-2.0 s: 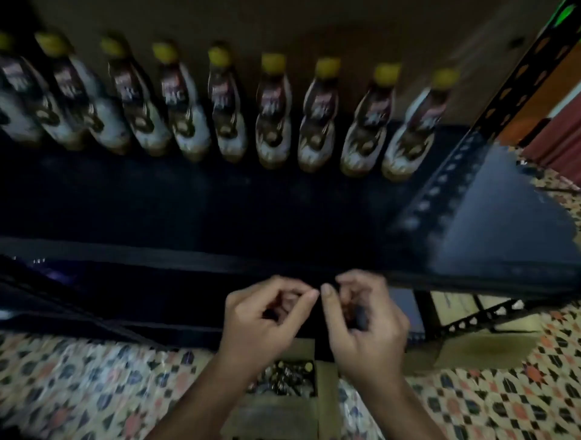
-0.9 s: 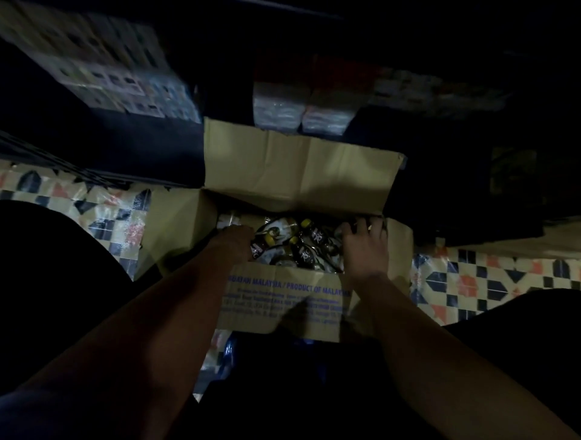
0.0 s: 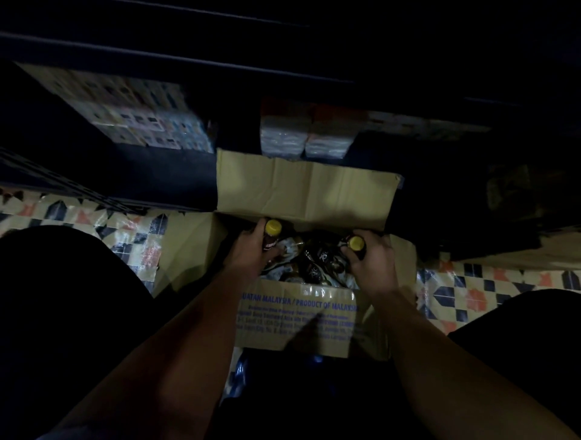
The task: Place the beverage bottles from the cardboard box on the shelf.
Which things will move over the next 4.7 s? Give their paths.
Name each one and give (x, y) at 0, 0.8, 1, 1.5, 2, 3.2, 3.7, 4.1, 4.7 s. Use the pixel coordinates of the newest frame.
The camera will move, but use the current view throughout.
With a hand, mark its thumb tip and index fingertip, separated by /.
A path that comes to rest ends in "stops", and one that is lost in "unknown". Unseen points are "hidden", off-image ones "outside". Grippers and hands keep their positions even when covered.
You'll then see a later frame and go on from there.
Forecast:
yellow-capped coffee bottle: (271, 239) (276, 243) (280, 243) (288, 226) hidden hidden hidden hidden hidden
yellow-capped coffee bottle: (357, 251) (339, 252) (343, 245) (356, 232) hidden hidden hidden hidden hidden
left hand: (284, 248)/(271, 226) (278, 253)/(278, 228) (275, 253)/(277, 227) (307, 240)/(298, 211) unknown
right hand: (345, 248)/(353, 235) (332, 256)/(336, 237) (326, 243)/(344, 237) (332, 221)/(347, 216) unknown

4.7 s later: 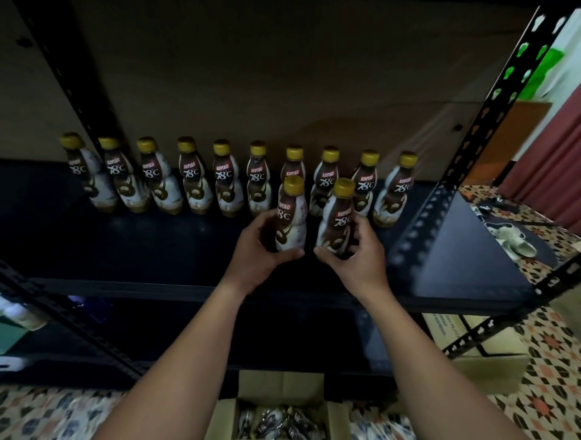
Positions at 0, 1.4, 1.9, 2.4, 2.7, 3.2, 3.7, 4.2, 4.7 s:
yellow-capped coffee bottle: (291, 218) (416, 211) (429, 198) (427, 196) stops
yellow-capped coffee bottle: (336, 220) (463, 220) (472, 209) (468, 199) (471, 199) (467, 195) stops
left hand: (301, 254)/(284, 217) (421, 243)/(405, 208) (439, 220)/(429, 203) (435, 225)/(428, 205) (429, 225)/(424, 206) (430, 224)/(423, 208) (435, 224)/(424, 216) (433, 222)/(421, 218) (426, 228)/(410, 220)
right hand: (316, 248)/(340, 213) (431, 242)/(454, 221) (446, 233)/(473, 208) (444, 221)/(471, 196) (447, 224)/(477, 193) (448, 221)/(477, 193) (449, 220)/(481, 191) (448, 219)/(481, 192) (447, 223)/(483, 197)

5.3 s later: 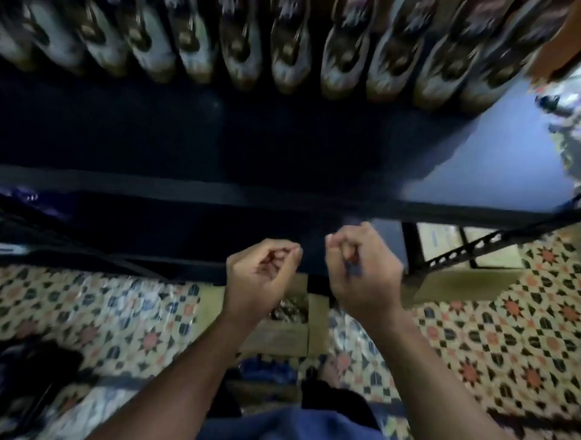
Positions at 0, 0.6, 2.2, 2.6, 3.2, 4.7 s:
yellow-capped coffee bottle: hidden hidden (246, 338) (246, 338) hidden (252, 315)
yellow-capped coffee bottle: hidden hidden (268, 332) (268, 332) (268, 332) (280, 311)
open cardboard box: (277, 313) (258, 314) hidden (264, 325) stops
left hand: (295, 247)/(296, 247) (253, 317)/(250, 311) unknown
right hand: (335, 237)/(335, 239) (272, 323)/(275, 318) unknown

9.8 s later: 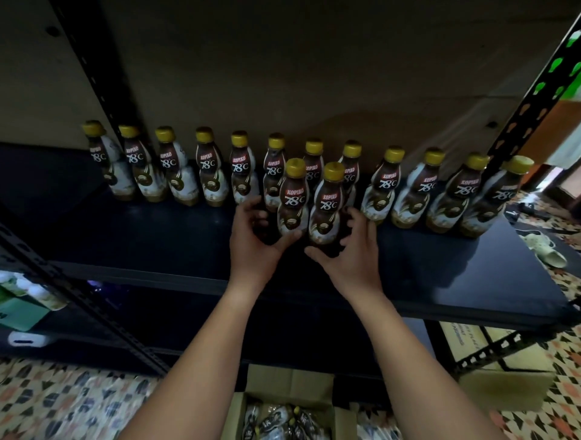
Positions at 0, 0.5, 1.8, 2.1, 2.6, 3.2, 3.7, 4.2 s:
yellow-capped coffee bottle: hidden hidden outside (267, 439) (266, 430) (253, 431) (259, 422) (252, 401)
yellow-capped coffee bottle: hidden hidden hidden hidden outside outside (283, 431) (289, 393)
left hand: (299, 232)/(266, 199) (271, 350)/(264, 344) outside outside (271, 434)/(261, 424) (259, 429)/(255, 419) (267, 416)/(261, 408) (264, 391)/(262, 380)
right hand: (306, 250)/(343, 211) (301, 353)/(310, 341) outside outside outside outside (285, 424)/(282, 428) (279, 400)/(285, 394)

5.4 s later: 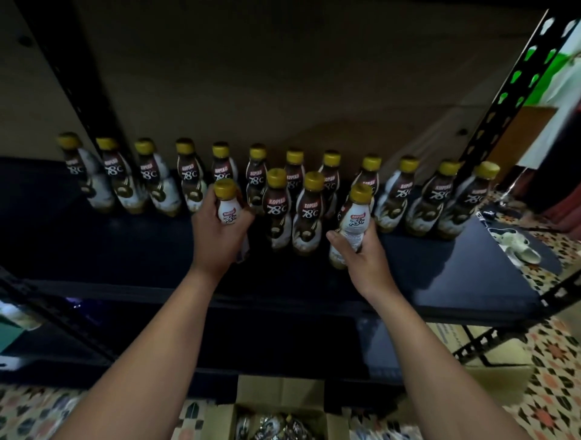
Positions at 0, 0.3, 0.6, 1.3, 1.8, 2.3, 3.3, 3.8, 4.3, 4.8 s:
yellow-capped coffee bottle: (231, 220) (231, 217) (230, 216) (234, 216) (235, 214) (241, 210) (242, 210) (242, 206) hidden hidden
yellow-capped coffee bottle: (351, 227) (351, 226) (352, 225) (350, 225) (348, 224) (345, 219) (340, 218) (340, 215) hidden hidden
left hand: (249, 210)/(240, 206) (245, 216)/(228, 191) (244, 240)/(241, 215) (249, 249)/(236, 215) (252, 246)/(228, 207) (254, 243)/(231, 208) (259, 244)/(231, 206) (227, 248)/(208, 243) (251, 403)/(248, 397) outside
right hand: (330, 233)/(346, 209) (330, 252)/(350, 216) (323, 248)/(346, 217) (323, 250)/(353, 217) (326, 251)/(353, 217) (329, 250)/(350, 214) (324, 249)/(349, 208) (337, 274)/(359, 257) (300, 397)/(300, 384) outside

